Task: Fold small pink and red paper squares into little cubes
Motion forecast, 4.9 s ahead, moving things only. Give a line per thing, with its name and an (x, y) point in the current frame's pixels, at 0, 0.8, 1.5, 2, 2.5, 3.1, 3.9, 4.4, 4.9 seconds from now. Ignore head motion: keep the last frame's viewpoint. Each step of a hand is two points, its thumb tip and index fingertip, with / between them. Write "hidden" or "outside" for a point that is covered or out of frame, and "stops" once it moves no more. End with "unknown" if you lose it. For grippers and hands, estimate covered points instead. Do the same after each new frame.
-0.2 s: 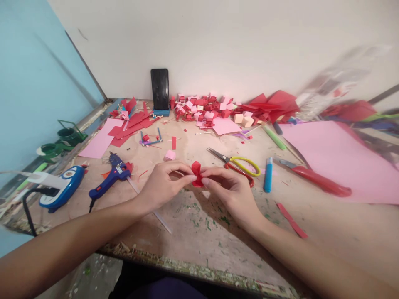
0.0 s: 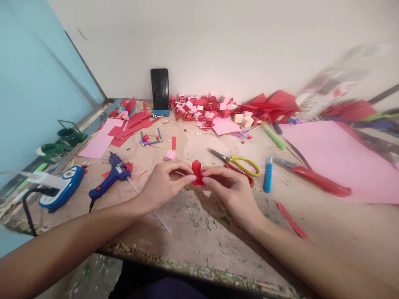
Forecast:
small red folded paper: (197, 173) (199, 171) (200, 174) (198, 175) (200, 176) (196, 179) (195, 179) (195, 181) (199, 177)
left hand: (195, 176)/(196, 177) (194, 175)/(194, 175) (195, 178)/(197, 179) (194, 177)/(197, 178) (197, 181)/(196, 176) (194, 184)/(198, 168) (194, 178)/(197, 169) (194, 180)/(199, 173) (198, 181)/(197, 170)
right hand: (201, 177)/(200, 174) (204, 175)/(205, 174) (201, 176)/(200, 176) (200, 178)/(194, 179) (202, 175)/(207, 172) (197, 180)/(195, 177) (198, 178)/(196, 179) (198, 181)/(191, 181) (201, 177)/(197, 177)

